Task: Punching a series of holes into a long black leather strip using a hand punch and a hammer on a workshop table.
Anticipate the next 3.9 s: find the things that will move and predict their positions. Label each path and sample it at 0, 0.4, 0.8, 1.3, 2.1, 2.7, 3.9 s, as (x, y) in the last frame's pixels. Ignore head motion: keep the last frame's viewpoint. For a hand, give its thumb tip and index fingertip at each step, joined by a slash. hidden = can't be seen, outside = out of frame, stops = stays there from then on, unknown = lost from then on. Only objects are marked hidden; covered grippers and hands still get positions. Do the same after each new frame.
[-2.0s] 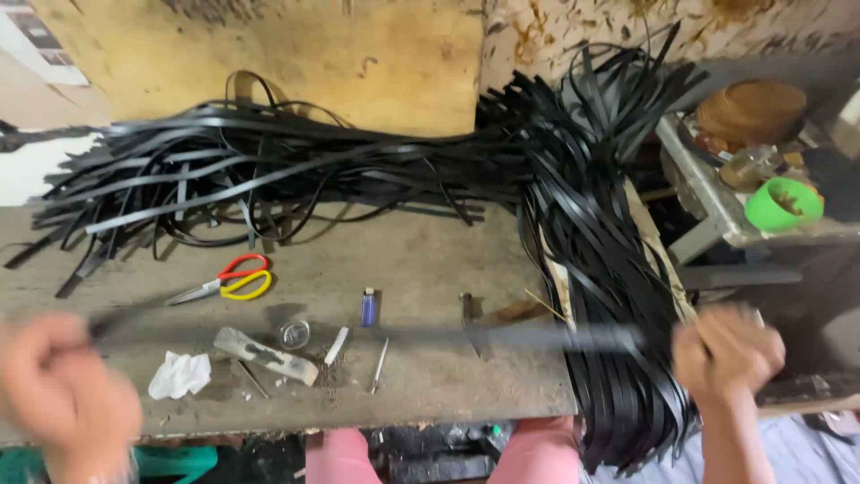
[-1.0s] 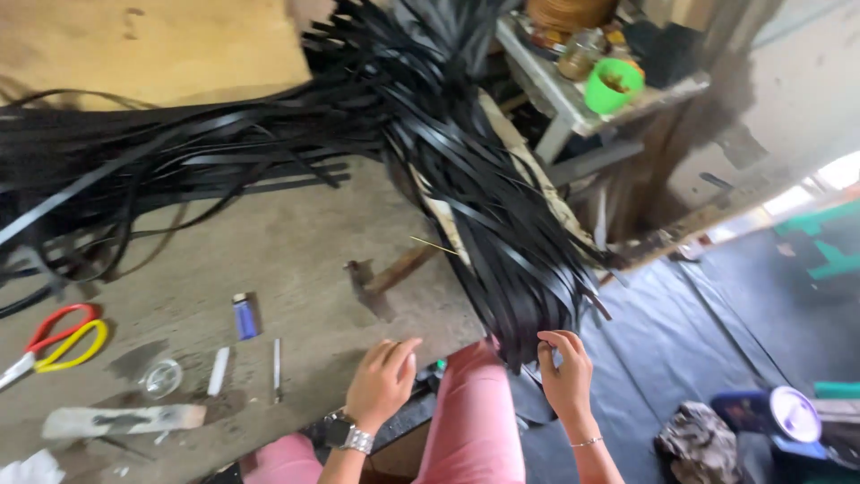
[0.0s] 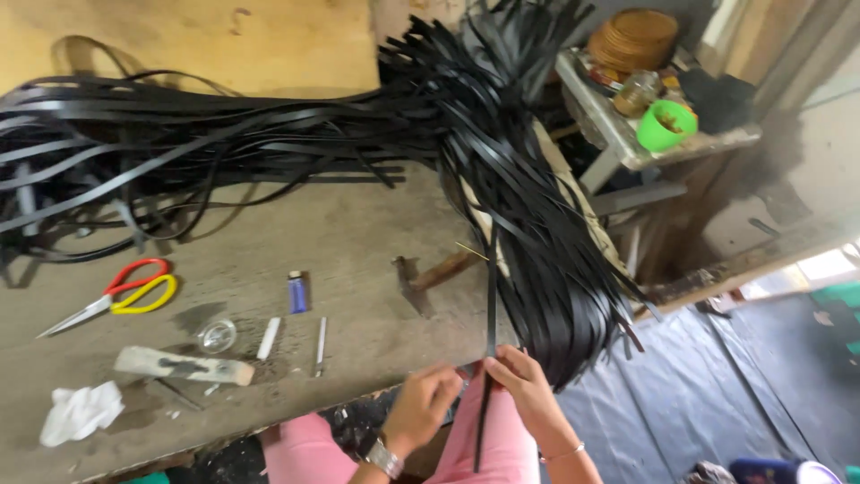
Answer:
long black leather strip: (492, 289) (443, 252) (264, 264) (288, 251) (309, 242) stops
thin metal hand punch: (321, 346) (321, 346) (321, 346) (321, 346) (333, 325) (362, 343) (329, 334)
left hand: (457, 378)/(463, 384) (410, 411)/(409, 425) (366, 396)/(381, 414) (366, 390)/(363, 421) (324, 339)/(317, 342) (354, 343)/(354, 341) (328, 332)/(330, 332)
right hand: (485, 361)/(497, 377) (436, 269)/(431, 280) (333, 284)/(343, 253) (357, 378)/(348, 337) (365, 368)/(357, 323) (367, 368)/(361, 330) (359, 365)/(353, 333)

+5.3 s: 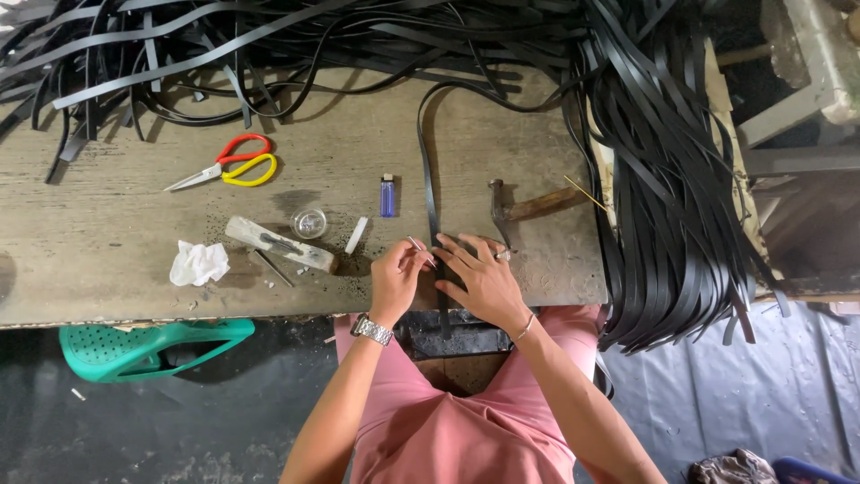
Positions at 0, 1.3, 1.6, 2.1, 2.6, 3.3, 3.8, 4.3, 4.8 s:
thin metal hand punch: (422, 251) (425, 252) (425, 253) (433, 257) (436, 261) (440, 260) (440, 265) (436, 259) (419, 241)
wooden-handled hammer: (527, 208) (527, 208) (527, 208) (527, 208) (529, 218) (477, 257) (503, 236) (520, 213) (520, 213)
left hand: (426, 249)/(424, 251) (428, 253)/(429, 258) (428, 251)/(428, 257) (439, 261)/(438, 265) (444, 265)/(441, 268) (444, 265)/(443, 266) (446, 265)/(442, 269) (443, 263)/(440, 266) (424, 243)/(425, 248)
right hand: (435, 282)/(435, 251) (434, 284)/(436, 253) (433, 284)/(436, 252) (462, 261)/(459, 248) (526, 224)/(532, 209) (482, 285)/(494, 264) (496, 257)/(507, 232) (448, 277)/(441, 243) (438, 283)/(442, 256)

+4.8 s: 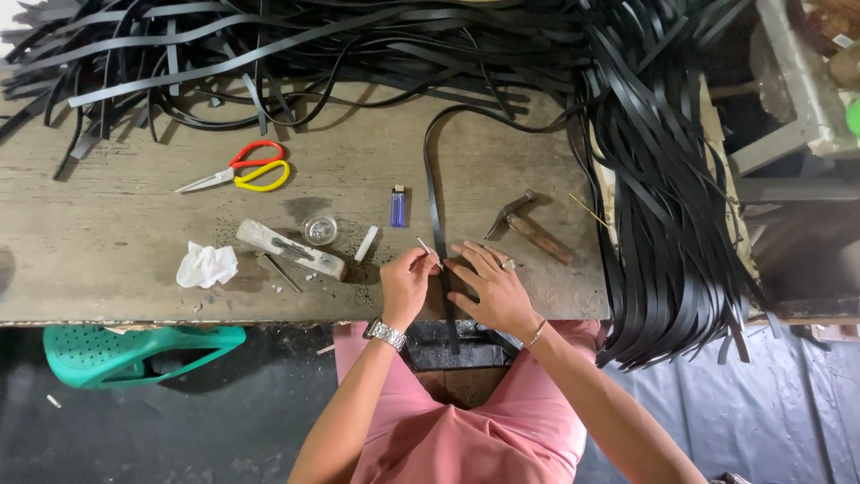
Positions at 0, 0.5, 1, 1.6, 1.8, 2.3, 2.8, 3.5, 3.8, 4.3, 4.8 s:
thin metal hand punch: (430, 253) (432, 254) (434, 257) (443, 262) (445, 264) (447, 265) (444, 263) (421, 250) (431, 253) (436, 255) (444, 259)
wooden-handled hammer: (527, 229) (527, 229) (527, 229) (529, 229) (510, 233) (513, 258) (531, 222) stops
left hand: (434, 255)/(434, 260) (438, 257)/(437, 260) (439, 260)/(438, 263) (448, 269)/(444, 272) (450, 269)/(446, 272) (451, 269)/(446, 271) (450, 270)/(446, 274) (425, 251)/(429, 256) (436, 256)/(435, 260) (442, 261)/(439, 264) (450, 267)/(446, 270)
right hand: (447, 295)/(451, 268) (448, 295)/(453, 270) (448, 296)/(452, 271) (528, 240)/(545, 240) (505, 253)/(520, 261) (500, 283)/(506, 265) (528, 238)/(538, 222) (439, 298)/(445, 263) (439, 299)/(442, 261) (443, 292)/(448, 261) (526, 239)/(538, 241)

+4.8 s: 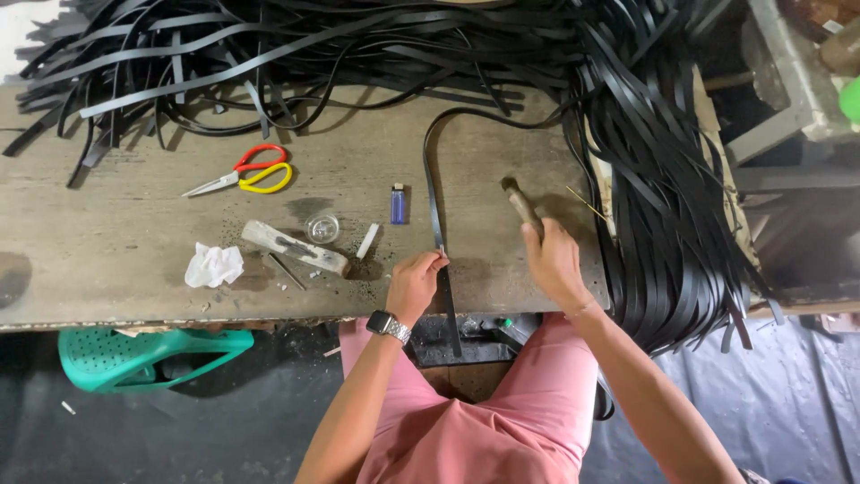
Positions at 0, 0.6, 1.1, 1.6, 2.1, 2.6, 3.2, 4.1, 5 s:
thin metal hand punch: (442, 253) (442, 254) (442, 255) (429, 246) (429, 245) (430, 247) (434, 253) (442, 253) (424, 241)
wooden-handled hammer: (527, 214) (498, 248) (513, 218) (512, 221) (512, 221) (512, 221) (508, 220) (488, 249) (519, 218)
left hand: (448, 260)/(444, 263) (446, 258)/(443, 261) (448, 258)/(444, 262) (435, 250)/(436, 257) (433, 248)/(433, 252) (437, 252)/(435, 255) (442, 259)/(440, 262) (442, 260)/(445, 259) (430, 250)/(432, 256)
right hand: (522, 230)/(535, 233) (494, 277)/(509, 282) (513, 236)/(526, 228) (437, 277)/(441, 252) (439, 287)/(450, 262) (440, 287)/(445, 258) (501, 244)/(516, 220) (486, 277)/(505, 280) (439, 278)/(441, 251)

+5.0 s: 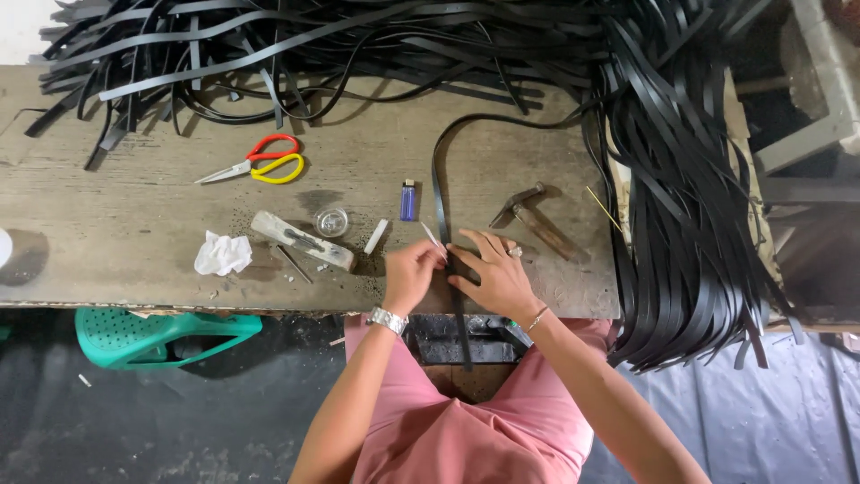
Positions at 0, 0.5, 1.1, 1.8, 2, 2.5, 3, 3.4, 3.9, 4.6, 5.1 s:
thin metal hand punch: (435, 241) (435, 241) (438, 243) (439, 244) (441, 245) (446, 250) (449, 253) (451, 254) (449, 249) (432, 234) (434, 235)
wooden-handled hammer: (533, 221) (533, 221) (533, 221) (533, 221) (533, 221) (532, 222) (475, 248) (477, 245) (519, 217) stops
right hand: (449, 279)/(452, 251) (449, 285)/(456, 260) (449, 286)/(458, 261) (450, 286)/(459, 263) (451, 288)/(457, 262) (532, 239)/(543, 220) (475, 268)/(493, 258) (476, 268)/(495, 263) (502, 242)/(505, 222) (448, 280)/(453, 257) (448, 280)/(455, 257)

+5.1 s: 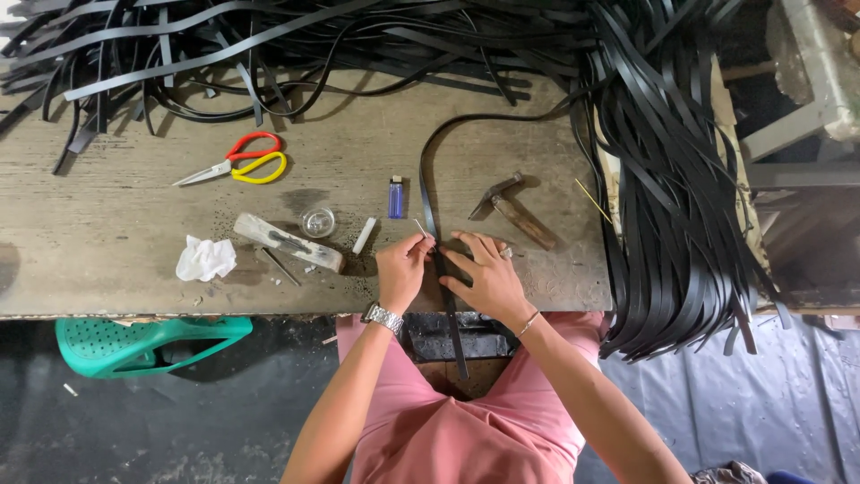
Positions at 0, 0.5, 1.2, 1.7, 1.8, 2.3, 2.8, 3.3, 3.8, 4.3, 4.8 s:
thin metal hand punch: (425, 233) (426, 233) (433, 239) (438, 240) (439, 241) (441, 244) (439, 239) (418, 230) (422, 234) (426, 236) (433, 241)
wooden-handled hammer: (513, 212) (513, 212) (513, 212) (499, 213) (484, 224) (467, 235) (508, 205) (515, 211) stops
right hand: (441, 278)/(447, 255) (442, 281)/(448, 258) (467, 252)/(472, 232) (499, 231)/(513, 231) (484, 250)/(496, 243) (468, 259)/(487, 253) (509, 227)/(509, 208) (440, 265)/(438, 242) (438, 280)/(446, 256) (439, 280)/(448, 258) (446, 274)/(451, 246)

